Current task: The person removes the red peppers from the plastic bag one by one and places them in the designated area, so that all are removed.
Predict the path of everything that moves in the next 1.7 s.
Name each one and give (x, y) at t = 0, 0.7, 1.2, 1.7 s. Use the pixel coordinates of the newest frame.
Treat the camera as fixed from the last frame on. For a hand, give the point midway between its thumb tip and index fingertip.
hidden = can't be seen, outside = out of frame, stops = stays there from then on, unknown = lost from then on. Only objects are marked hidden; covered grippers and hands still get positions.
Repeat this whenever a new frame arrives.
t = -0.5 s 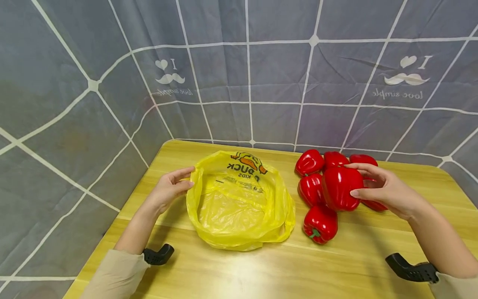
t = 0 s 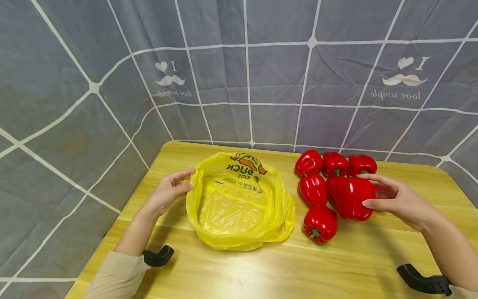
red bell pepper: (353, 199) (360, 214) (357, 221) (355, 221)
right hand: (361, 189) (366, 205) (362, 213) (359, 213)

